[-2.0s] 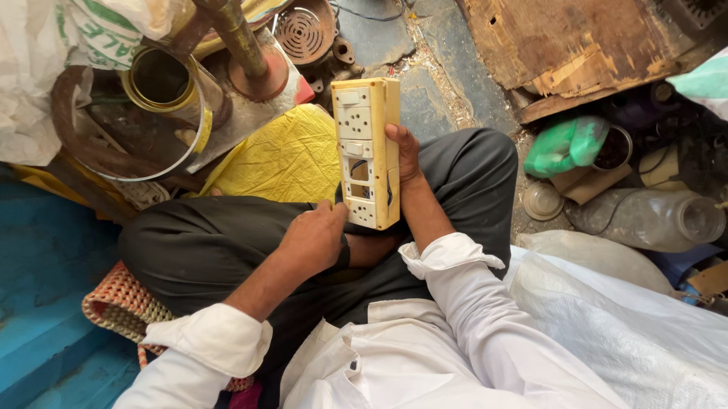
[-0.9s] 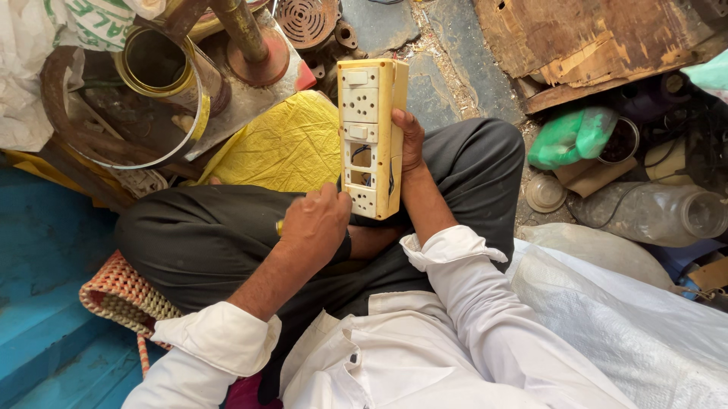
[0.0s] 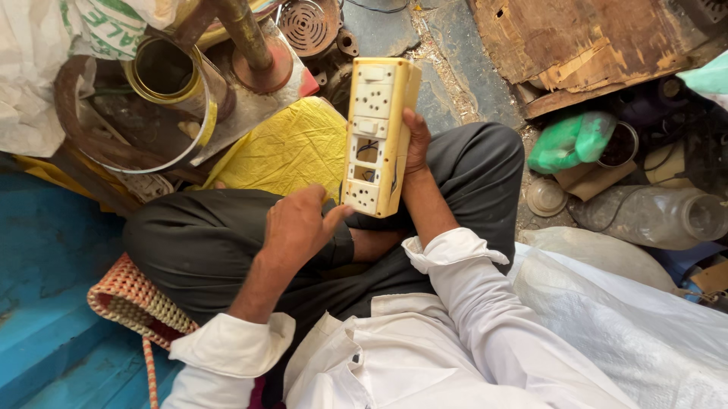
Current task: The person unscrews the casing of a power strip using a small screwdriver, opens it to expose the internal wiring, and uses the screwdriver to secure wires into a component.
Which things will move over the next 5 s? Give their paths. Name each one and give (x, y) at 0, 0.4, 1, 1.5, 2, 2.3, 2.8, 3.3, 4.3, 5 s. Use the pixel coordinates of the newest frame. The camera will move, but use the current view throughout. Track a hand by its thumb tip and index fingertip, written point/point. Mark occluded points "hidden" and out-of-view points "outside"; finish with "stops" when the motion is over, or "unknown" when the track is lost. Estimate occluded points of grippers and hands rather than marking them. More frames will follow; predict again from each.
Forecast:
cream-yellow power strip: (379, 136) (381, 126) (357, 117) (377, 112) (362, 117) (358, 115) (354, 117) (349, 118) stops
small yellow screwdriver: hidden hidden (324, 176) (316, 231) (332, 202) (328, 193) (341, 199) (337, 199) stops
left hand: (350, 213)/(319, 210) (386, 195)/(331, 142) (367, 190)/(310, 146) (321, 220)/(329, 197) (335, 212)/(324, 209) (324, 203)/(328, 201) (343, 202)/(323, 204) (341, 208)/(324, 203) (330, 204)/(323, 197) (338, 208)/(326, 203)
right hand: (410, 112)/(372, 99) (411, 104)/(378, 90) (372, 143)/(339, 134) (400, 126)/(361, 112) (383, 133)/(352, 122) (375, 135)/(347, 127) (366, 140)/(336, 135) (361, 140)/(332, 133) stops

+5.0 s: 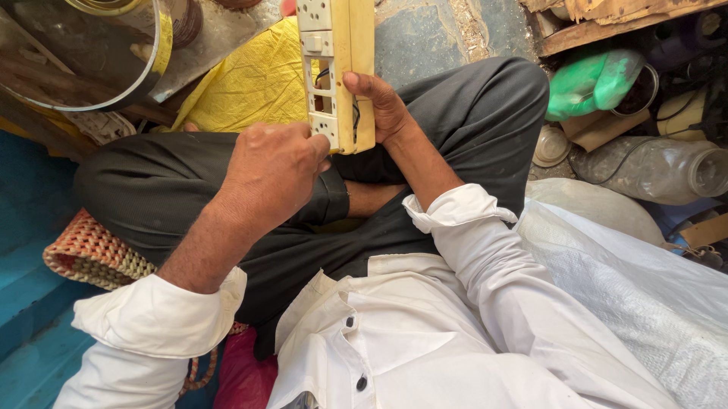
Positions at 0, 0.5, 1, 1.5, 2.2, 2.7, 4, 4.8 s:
cream-yellow power strip: (337, 55) (340, 52) (344, 49) (345, 41) (345, 24) (327, 56) (355, 74) (353, 76)
small yellow screwdriver: (324, 153) (323, 154) (319, 151) (306, 78) (302, 59) (310, 57) (239, 98) (255, 96)
left hand: (329, 164)/(314, 159) (330, 166)/(310, 158) (322, 162)/(297, 161) (347, 120)/(306, 81) (326, 109)/(290, 71) (300, 106)/(299, 73) (241, 110)/(231, 104) (238, 102)/(240, 111)
right hand: (352, 80)/(319, 77) (355, 74)/(322, 72) (358, 72)/(324, 68) (357, 70)/(325, 60) (362, 66)/(326, 45) (342, 70)/outside (344, 98)/(339, 39) (339, 100)/(339, 46)

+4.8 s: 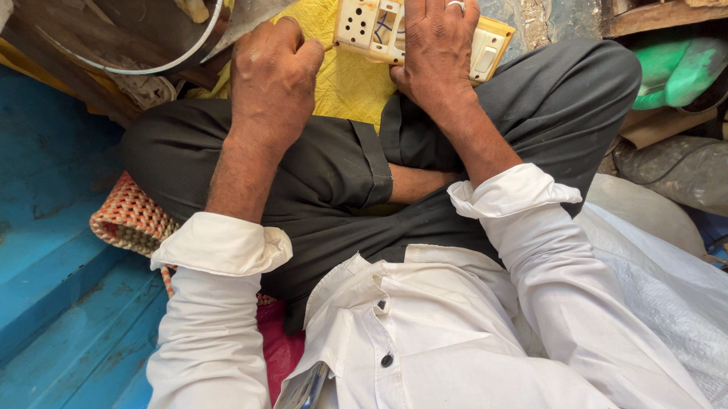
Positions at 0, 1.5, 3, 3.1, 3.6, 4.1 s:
left hand: (304, 53)/(305, 63) (317, 31)/(314, 33) (330, 40)/(326, 41) (333, 42)/(329, 45) (323, 50)/(319, 48) (325, 42)/(315, 42)

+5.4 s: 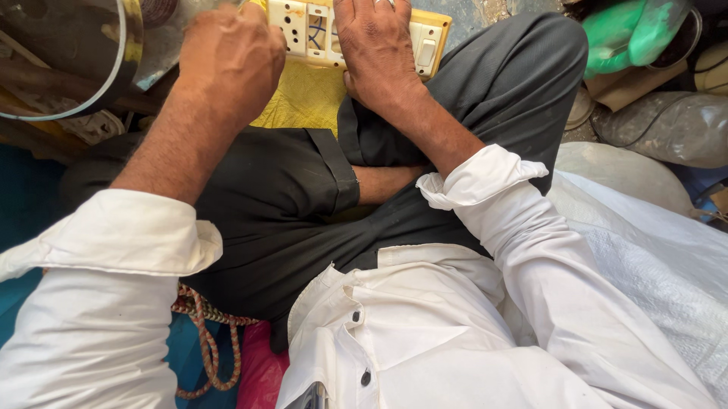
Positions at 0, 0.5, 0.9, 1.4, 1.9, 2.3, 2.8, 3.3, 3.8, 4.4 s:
cream-yellow power strip: (356, 35) (355, 36) (355, 37) (340, 47) (311, 51) (290, 60) (285, 39) (287, 37) (288, 40) (292, 29)
small yellow screwdriver: hidden hidden hidden hidden (258, 91) (269, 61) (274, 47) (279, 44) (276, 49) (288, 65)
left hand: (264, 49)/(252, 52) (261, 61)/(248, 71) (262, 59)/(248, 75) (254, 67)/(251, 66) (263, 97)/(243, 98) (267, 79)/(256, 74) (255, 74)/(262, 54) (258, 71)/(263, 56) (260, 75)/(264, 57) (284, 79)/(273, 72)
right hand: (360, 54)/(343, 1) (359, 52)/(340, 3) (360, 54)/outside (347, 70)/(330, 2) (354, 100)/(345, 18) (355, 103)/(367, 20) (284, 308)/(239, 257) (265, 343)/(230, 314) (281, 322)/(261, 297) (363, 86)/outside

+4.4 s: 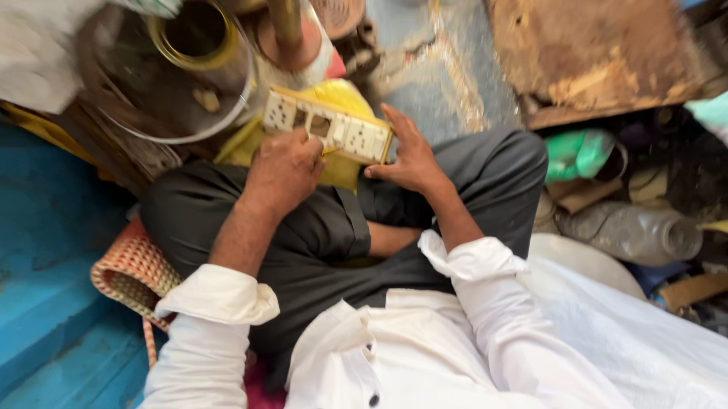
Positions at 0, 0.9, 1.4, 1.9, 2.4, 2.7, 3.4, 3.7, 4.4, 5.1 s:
cream-yellow power strip: (329, 127) (320, 137) (318, 138) (318, 145) (314, 138) (315, 137) (315, 138) stops
small yellow screwdriver: (325, 152) (362, 171) (372, 172) (321, 170) (281, 155) (289, 159) hidden hidden hidden hidden
left hand: (320, 161)/(312, 156) (347, 178)/(357, 168) (355, 184)/(361, 176) (314, 177)/(316, 168) (277, 161)/(274, 154) (282, 162)/(280, 158) (289, 158)/(286, 162) (293, 158)/(294, 159) (305, 154)/(304, 156) (295, 147)/(297, 144)
right hand: (373, 173)/(389, 113) (363, 177)/(374, 123) (358, 175)/(372, 125) (361, 178)/(370, 132) (362, 177)/(370, 127) (363, 177)/(369, 128) (366, 176)/(371, 128) stops

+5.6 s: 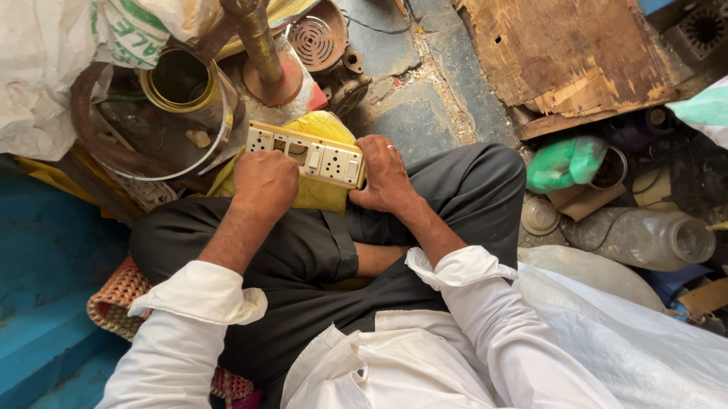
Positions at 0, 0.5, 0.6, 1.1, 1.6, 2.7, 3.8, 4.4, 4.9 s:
cream-yellow power strip: (305, 156) (304, 156) (304, 156) (302, 154) (310, 153) (335, 155) (332, 150) (324, 149) (332, 161)
small yellow screwdriver: hidden hidden hidden hidden (267, 163) (267, 146) (304, 145) (272, 139) (301, 153)
left hand: (282, 171)/(284, 176) (279, 174)/(281, 178) (280, 174)/(282, 178) (275, 171)/(276, 176) (272, 169)/(258, 154) (271, 167)/(262, 152) (316, 185)/(294, 147) (317, 176)/(283, 150) (317, 200)/(294, 167)
right hand: (354, 190)/(358, 142) (353, 190)/(358, 142) (353, 190)/(359, 141) (351, 192)/(358, 140) (359, 188)/(364, 138) (390, 134)/(379, 128) (393, 124)/(385, 118) (372, 155)/(374, 126) (366, 163)/(368, 108)

